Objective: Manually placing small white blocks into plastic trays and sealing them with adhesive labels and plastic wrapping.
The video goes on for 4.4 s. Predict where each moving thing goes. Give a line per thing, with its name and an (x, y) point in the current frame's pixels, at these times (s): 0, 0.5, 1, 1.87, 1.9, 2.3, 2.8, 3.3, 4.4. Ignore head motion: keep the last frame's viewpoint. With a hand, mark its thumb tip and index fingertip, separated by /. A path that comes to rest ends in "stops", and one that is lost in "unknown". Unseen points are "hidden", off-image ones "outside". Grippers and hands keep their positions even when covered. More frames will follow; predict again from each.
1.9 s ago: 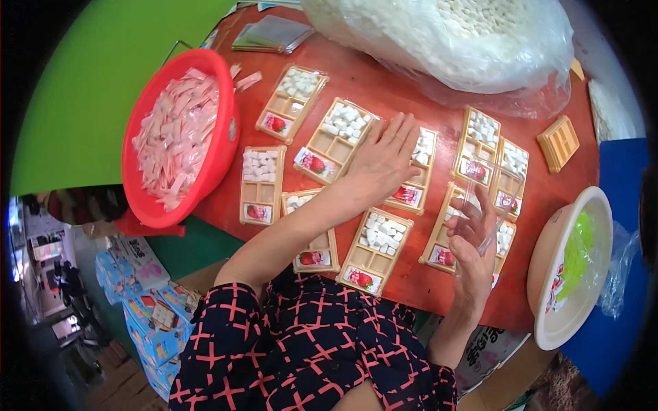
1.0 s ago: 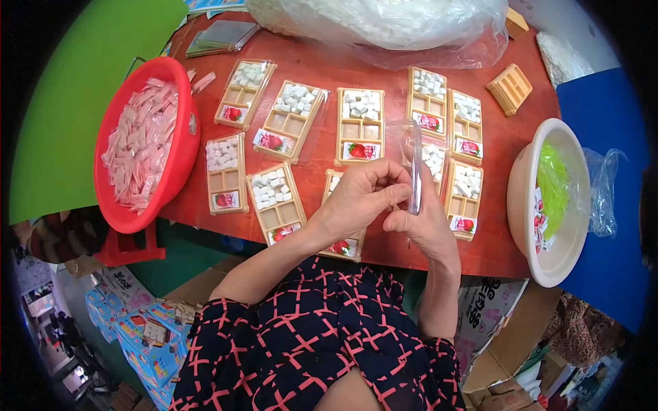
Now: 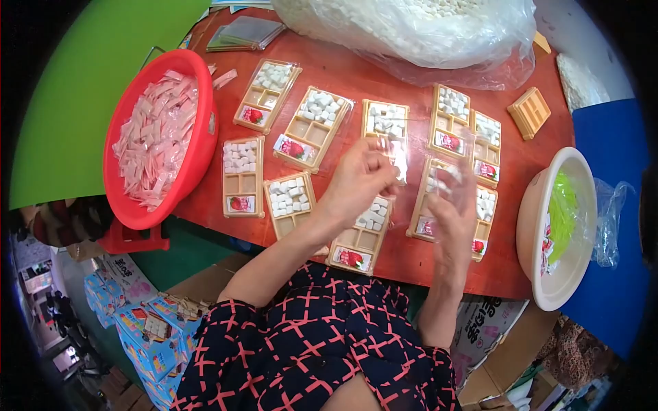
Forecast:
clear plastic lid: (387, 152) (385, 138) (383, 141) (386, 135) stops
clear plastic lid: hidden hidden hidden (464, 209) (464, 210) (449, 213) (449, 213) (465, 115) (446, 123)
clear plastic lid: (458, 170) (474, 175) (470, 192) (487, 210) (489, 211) (454, 214) (453, 213) (507, 211) (499, 150)
left hand: (394, 166)/(391, 150) (374, 136)/(361, 98) (386, 138)/(391, 109) (439, 202)/(435, 204) (438, 197)/(434, 200) (454, 201)/(454, 209) (454, 205)/(452, 212) (454, 122)/(454, 119) (452, 142)/(453, 117)
right hand: (431, 198)/(455, 160) (443, 200)/(459, 164) (446, 210)/(463, 172) (446, 228)/(470, 189) (450, 226)/(474, 188) (446, 233)/(448, 181) (447, 232)/(453, 181) (486, 213)/(501, 188) (484, 167)/(521, 144)

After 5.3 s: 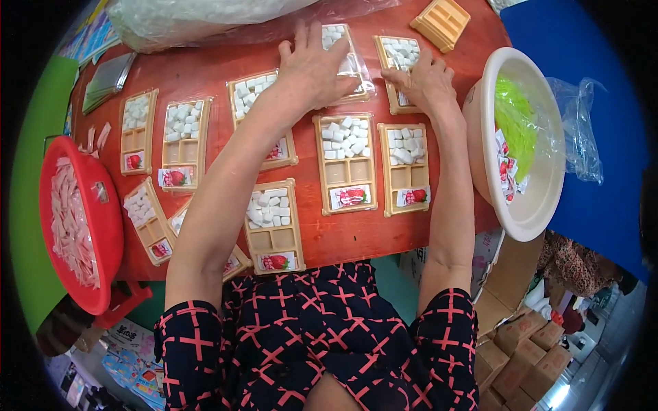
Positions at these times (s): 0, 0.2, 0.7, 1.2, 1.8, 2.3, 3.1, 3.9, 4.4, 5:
tan tray of white blocks: (344, 64) (342, 65) (337, 64) (331, 62) (331, 62) (336, 62) hidden (336, 54) stops
clear plastic lid: (344, 64) (342, 65) (337, 64) (331, 62) (331, 62) (335, 62) hidden hidden hidden (336, 56)
stack of clear plastic lids: (111, 79) (111, 79) (111, 79) (111, 79) (111, 79) (111, 79) (111, 79) (104, 78) (104, 97) (95, 101)
left hand: (351, 81)/(342, 42) (350, 81)/(341, 40) (348, 81)/(335, 41) (346, 132)/(355, 83) (353, 172)/(354, 123) (345, 98)/(337, 57) (258, 132)/(249, 96) (104, 94)/(112, 91) (104, 113)/(112, 108) (104, 114)/(111, 118)
right hand: (381, 72)/(427, 51) (379, 73)/(426, 51) (373, 70)/(425, 49) (403, 167)/(442, 127) (402, 168)/(438, 128) (394, 76)/(405, 45) (134, 52)/(130, 32) (98, 117)/(106, 72) (117, 123)/(120, 102) (108, 130)/(114, 102)

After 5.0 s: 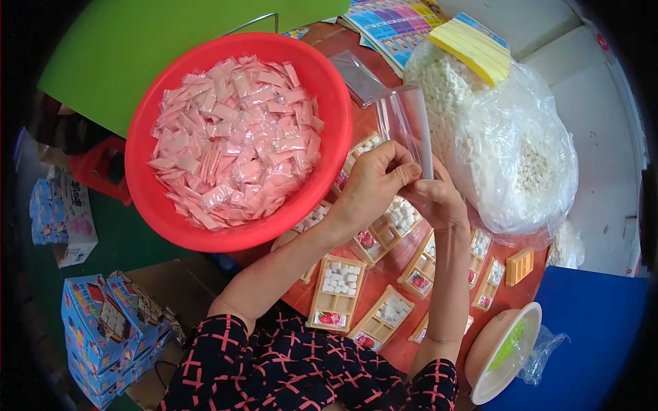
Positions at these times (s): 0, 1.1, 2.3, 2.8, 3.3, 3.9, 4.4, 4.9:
clear plastic lid: (399, 134) (385, 154) (463, 346) (451, 329) (448, 329) (451, 325) (458, 322) (459, 324)
stack of clear plastic lids: (409, 132) (405, 109) (363, 80) stops
left hand: (417, 164)/(411, 170) (378, 169)/(383, 173) (424, 357)/(450, 342) (412, 339)/(442, 323) (417, 343)/(449, 324) (422, 338)/(448, 325) (431, 339)/(463, 321) (482, 193)/(486, 177)
right hand: (415, 185)/(398, 143) (397, 123)/(403, 93) (454, 364)/(468, 353) (452, 342)/(465, 334) (444, 339)/(464, 333) (443, 333)/(459, 330) (458, 333)/(474, 331) (485, 193)/(509, 173)

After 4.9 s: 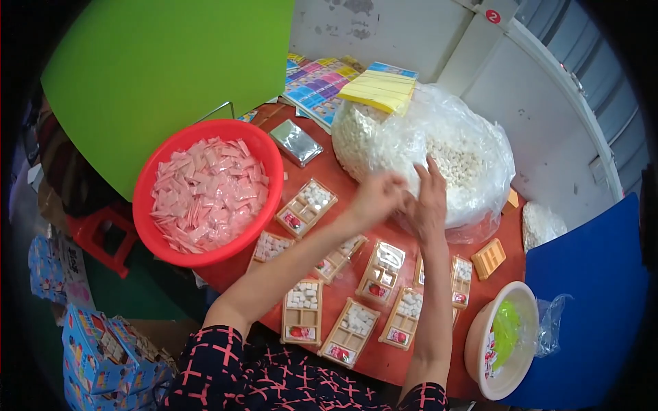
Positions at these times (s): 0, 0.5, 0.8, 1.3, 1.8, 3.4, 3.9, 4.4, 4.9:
tan tray of white blocks: (440, 326) (441, 327) (441, 327) (441, 327) (441, 327) (441, 327) (441, 327) (441, 327) (431, 341)
clear plastic lid: (440, 326) (441, 327) (441, 327) (441, 327) (441, 327) (441, 327) (441, 327) (441, 327) (431, 341)
sheet of colorful adhesive labels: (379, 88) (374, 88) (393, 57) (449, 143) (445, 137) (319, 136) (290, 170) (260, 207) (260, 207)
blue adhesive label: (393, 70) (384, 70) (407, 81) (470, 121) (440, 113) (390, 141) (490, 306) outside outside
left hand: (399, 195)/(401, 182) (347, 87)/(339, 92) (386, 64)/(387, 59) (354, 159)/(348, 161) (230, 25)/outside (348, 81)/(343, 69) unknown
right hand: (407, 196)/(418, 171) (374, 209)/(396, 173) (415, 190)/(432, 166) (482, 134)/(494, 118) (498, 130)/(505, 121) (436, 155)/(440, 150) (511, 350)/(512, 332) outside outside

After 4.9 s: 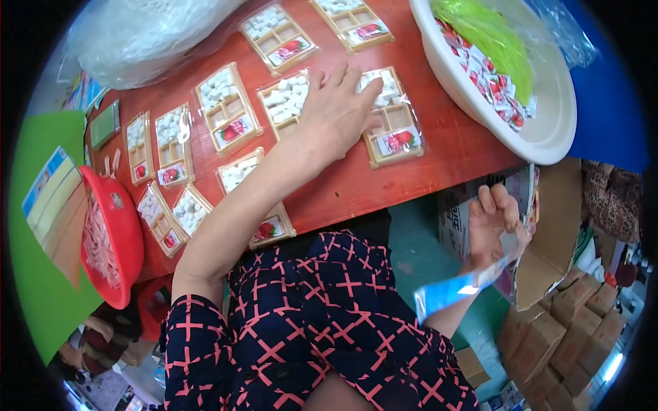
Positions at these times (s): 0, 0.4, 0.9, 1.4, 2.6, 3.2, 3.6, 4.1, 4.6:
tan tray of white blocks: (389, 116) (404, 148) (404, 148) (404, 148) (419, 200) (361, 205) (371, 186) (406, 234) (386, 180)
clear plastic lid: (389, 116) (404, 148) (404, 148) (404, 148) (419, 200) (360, 208) (374, 191) hidden hidden
blue adhesive label: (461, 288) (437, 229) (421, 208) (413, 153) (417, 211) (370, 243) (350, 234) (327, 260) (315, 209)
left hand: (374, 119)/(378, 84) (382, 145)/(389, 103) (390, 207)/(383, 174) (374, 152)/(362, 124) (391, 206)/(390, 196) (337, 242)/(351, 208) (343, 227)/(342, 219) (363, 243)/(350, 182) (365, 218)/(356, 197)
right hand: (521, 232)/(511, 230) (501, 206)/(490, 203) (471, 185)/(470, 185) (429, 134)/(448, 141) (443, 192)/(462, 208) (400, 217)/(427, 147) (397, 182)/(392, 164) (421, 195)/(405, 204) (402, 156)/(380, 153)

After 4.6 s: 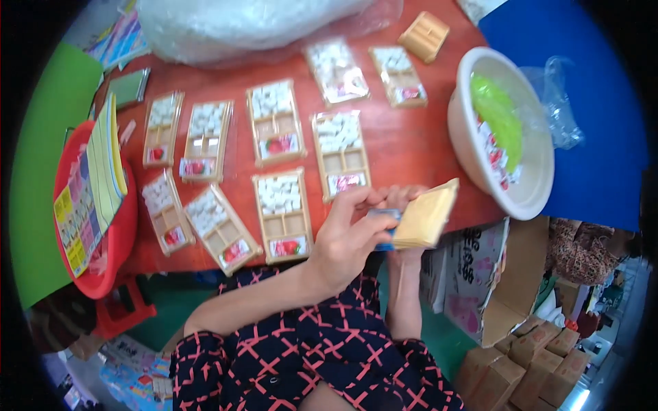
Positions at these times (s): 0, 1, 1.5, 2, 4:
tan tray of white blocks: (411, 218) (422, 29) (433, 31) stops
sheet of colorful adhesive labels: (90, 190) (90, 190) (90, 190) (110, 192) (73, 200)
blue adhesive label: (385, 228) (427, 69) (433, 31) stops
purple adhesive label: hidden (76, 239) (76, 239) (93, 199) (400, 164)
left hand: (395, 245)/(394, 227) (250, 221)/(257, 204) (136, 225)/(131, 215) (88, 168)/(85, 157) (63, 177)/(65, 155)
right hand: (425, 201)/(409, 196) (485, 91)/(482, 91) outside (120, 94)/(115, 85) (459, 128)/(435, 108)

